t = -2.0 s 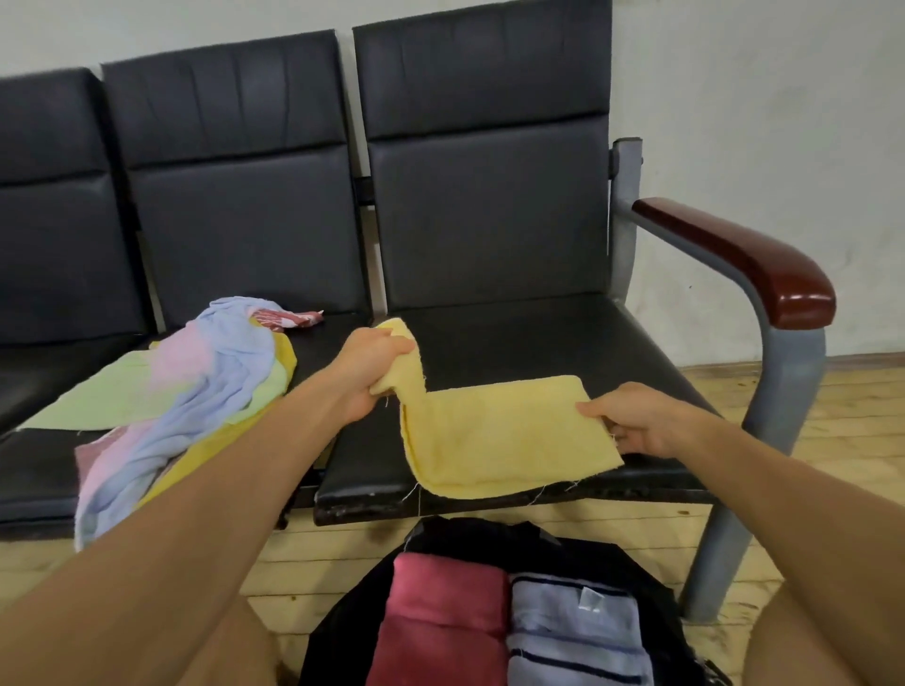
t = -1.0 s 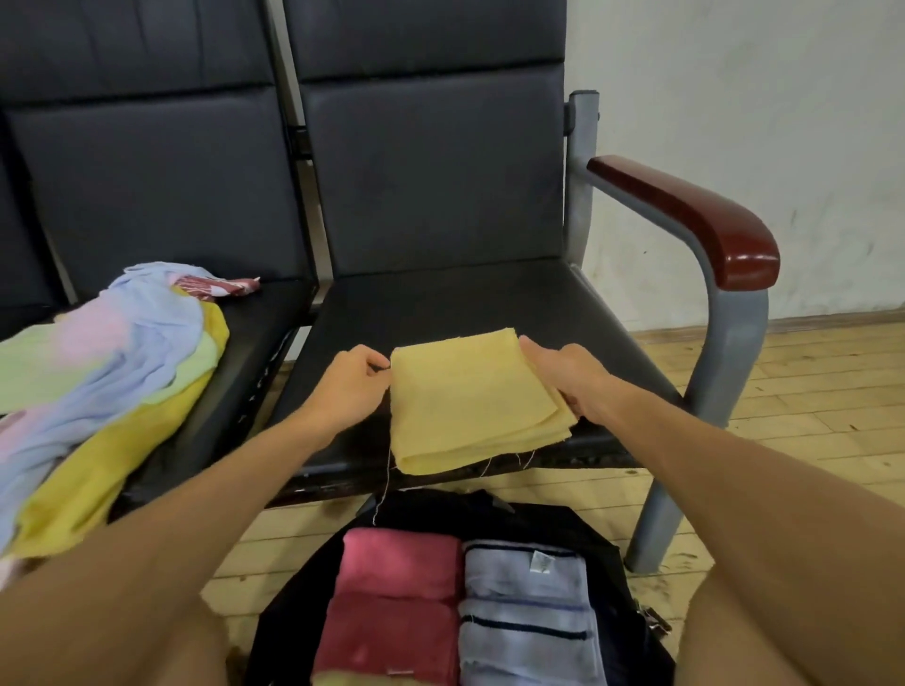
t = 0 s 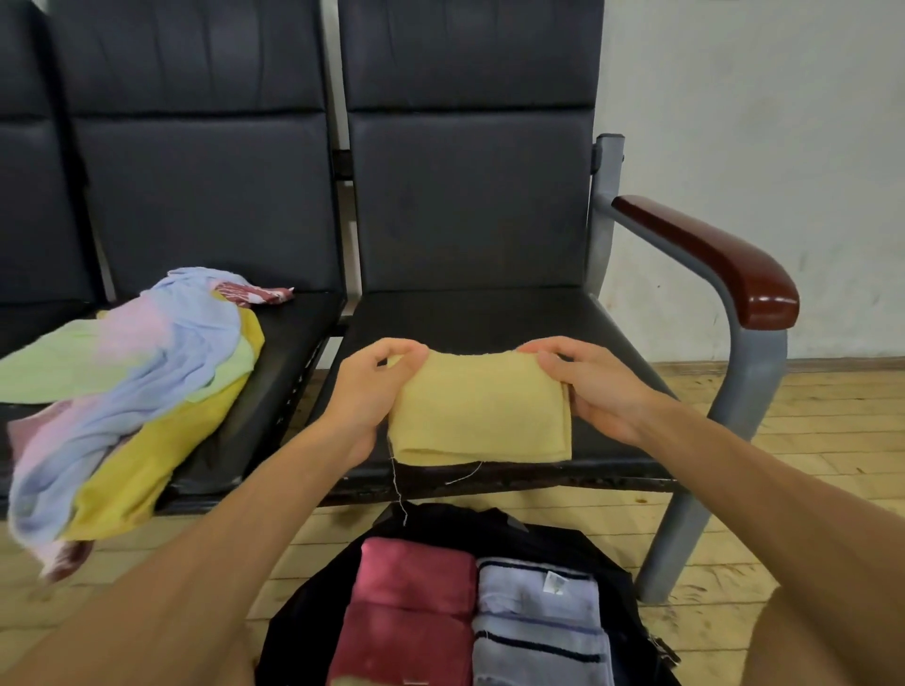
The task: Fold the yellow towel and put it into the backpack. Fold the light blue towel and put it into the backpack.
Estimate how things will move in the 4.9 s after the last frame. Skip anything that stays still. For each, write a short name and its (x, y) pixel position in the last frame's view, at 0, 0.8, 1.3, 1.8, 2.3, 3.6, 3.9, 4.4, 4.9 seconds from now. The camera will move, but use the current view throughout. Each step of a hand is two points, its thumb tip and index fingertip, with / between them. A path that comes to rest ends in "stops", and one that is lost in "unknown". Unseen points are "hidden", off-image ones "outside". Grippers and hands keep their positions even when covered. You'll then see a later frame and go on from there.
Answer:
pale yellow towel: (481, 407) (480, 405) (530, 508) (550, 667) outside hidden hidden hidden hidden
light blue towel: (170, 365) (170, 365) (170, 365) (170, 365) hidden (169, 346) (167, 355) (213, 348) (399, 371)
left hand: (421, 348)/(423, 343) (425, 379)/(415, 381) (455, 453)/(466, 472) (479, 676)/(472, 657) outside (124, 425)/(111, 419) (107, 432)/(98, 450) (173, 311)/(195, 327) (413, 394)/(413, 411)
right hand: (538, 354)/(518, 351) (524, 379)/(528, 372) (580, 457)/(574, 477) (608, 673)/(603, 663) outside (235, 409)/(219, 407) (206, 417)/(190, 416) (231, 337)/(220, 366) (442, 365)/(437, 364)

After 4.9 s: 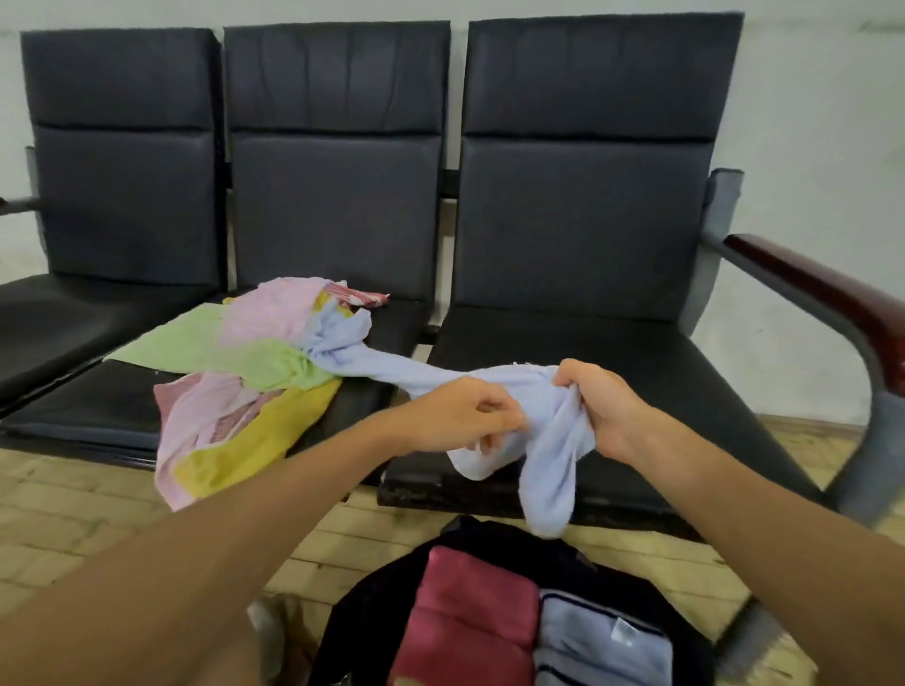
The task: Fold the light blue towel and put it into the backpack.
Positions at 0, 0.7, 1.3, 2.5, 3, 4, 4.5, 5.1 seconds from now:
light blue towel: (495, 389) (537, 442) (508, 471) (523, 480) (545, 501) (537, 504) (546, 520) (554, 521)
left hand: (523, 416)/(521, 433) (491, 432)/(489, 435) (491, 470)/(492, 476) (487, 436)/(482, 450) (468, 434)/(482, 411) (450, 407)/(444, 414) (406, 382)/(423, 389) (406, 386)/(408, 385)
right hand: (549, 391)/(542, 389) (612, 436)/(617, 434) (547, 437)/(536, 428) (566, 417)/(561, 424) (609, 422)/(603, 421) (624, 420)/(627, 406) (664, 420)/(637, 414) (726, 412)/(710, 392)

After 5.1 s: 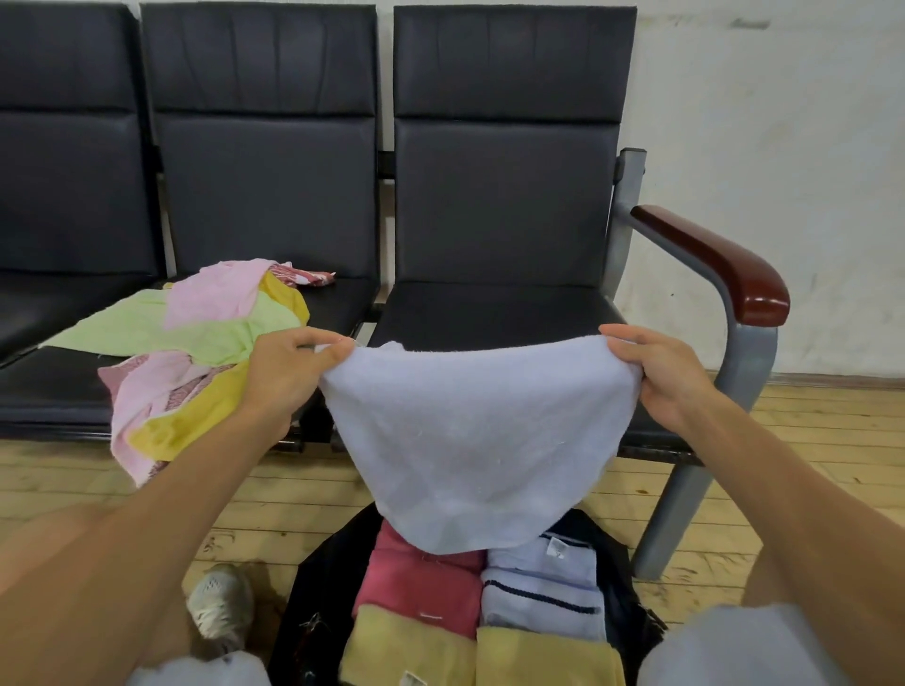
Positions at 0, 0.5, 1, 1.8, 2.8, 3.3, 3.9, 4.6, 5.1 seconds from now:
light blue towel: (478, 438) (464, 459) (470, 444) (461, 466) (467, 418) (463, 452) (467, 444) (473, 443) (472, 450)
left hand: (346, 336)/(347, 336) (344, 337)/(347, 324) (351, 380)/(355, 362) (385, 361)/(403, 386) (335, 312)/(329, 318) (333, 313)/(333, 315) (326, 317)/(329, 327) (329, 324)/(339, 334) (341, 332)/(340, 328)
right hand: (611, 341)/(600, 327) (613, 347)/(599, 329) (595, 377)/(593, 349) (543, 396)/(535, 414) (623, 330)/(617, 332) (619, 356)/(612, 358) (616, 337)/(617, 342) (624, 327)/(617, 333) (615, 330)/(614, 327)

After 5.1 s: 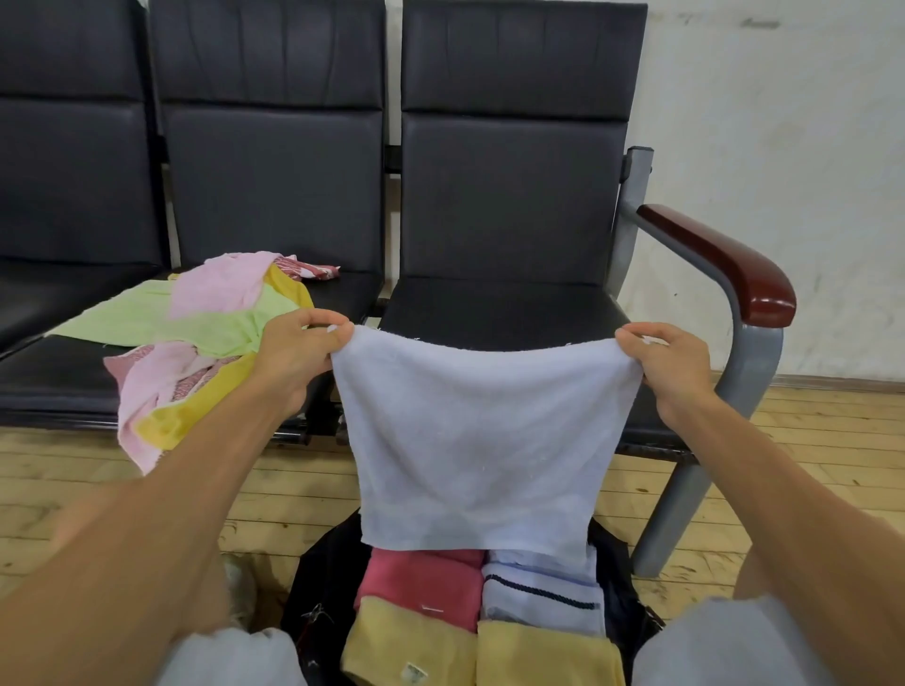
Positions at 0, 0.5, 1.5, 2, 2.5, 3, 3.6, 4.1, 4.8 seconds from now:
light blue towel: (478, 446) (474, 445) (492, 379) (493, 403) (486, 382) (487, 377) (489, 380) (490, 385) (500, 388)
left hand: (350, 325)/(349, 322) (336, 323)/(331, 317) (394, 269)/(392, 274) (395, 345)/(401, 337) (399, 361)/(412, 346) (385, 323)/(402, 320) (372, 378)/(387, 368) (396, 372)/(386, 368) (475, 299)/(471, 299)
right hand: (622, 328)/(621, 326) (619, 341)/(620, 332) (596, 271)/(584, 269) (582, 355)/(571, 359) (567, 360)/(553, 354) (609, 330)/(601, 326) (598, 378)/(599, 391) (576, 378)/(594, 383) (565, 380)/(563, 384)

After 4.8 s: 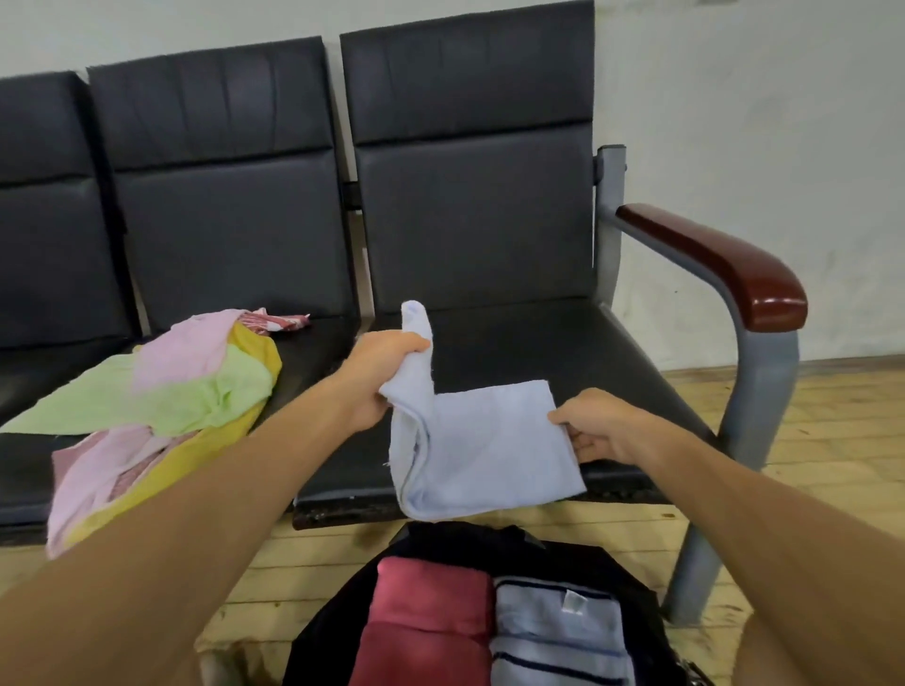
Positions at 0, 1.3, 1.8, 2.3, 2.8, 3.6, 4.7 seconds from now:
light blue towel: (474, 441) (507, 440) (493, 425) (490, 414) (508, 456) (560, 588) (564, 601)
left hand: (428, 345)/(426, 344) (436, 406)/(428, 408) (430, 421)/(420, 370) (415, 403)/(404, 397) (432, 445)/(454, 451) (507, 572)/(501, 562) (458, 574)/(470, 567)
right hand: (550, 420)/(550, 423) (537, 403)/(538, 409) (529, 426)/(524, 374) (521, 393)/(525, 376) (544, 440)/(542, 470) (604, 591)/(612, 593) (583, 572)/(585, 573)

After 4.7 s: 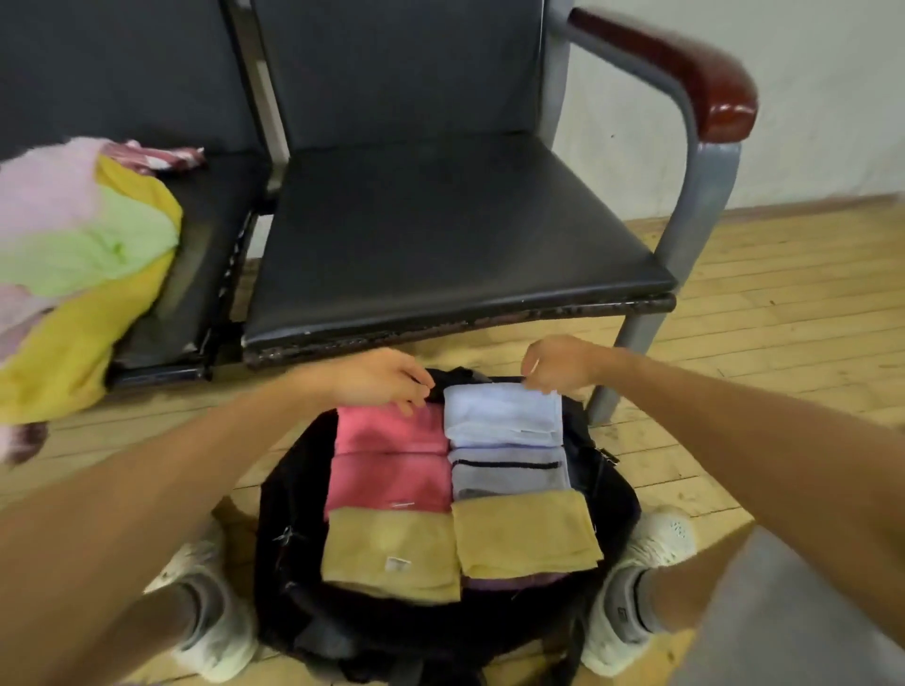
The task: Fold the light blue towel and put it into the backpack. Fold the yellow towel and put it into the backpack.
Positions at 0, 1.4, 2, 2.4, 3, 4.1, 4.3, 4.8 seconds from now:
bright yellow towel with white trim: (78, 332) (51, 304) (132, 268) (220, 183) (339, 212) (395, 268) (381, 287) (429, 244)
left hand: (424, 392)/(434, 386) (12, 314)/outside (92, 264)/(98, 270) (176, 249)/(184, 238) (284, 262)/(281, 251) (348, 258)/(354, 277) (342, 281)/(346, 265) (305, 212)/(343, 156)
right hand: (533, 382)/(533, 384) (135, 291)/(125, 287) (158, 209)/(129, 204) (326, 146)/(313, 130) (447, 152)/(447, 175) (417, 249)/(433, 226) (401, 276)/(413, 269) (462, 142)/(450, 143)

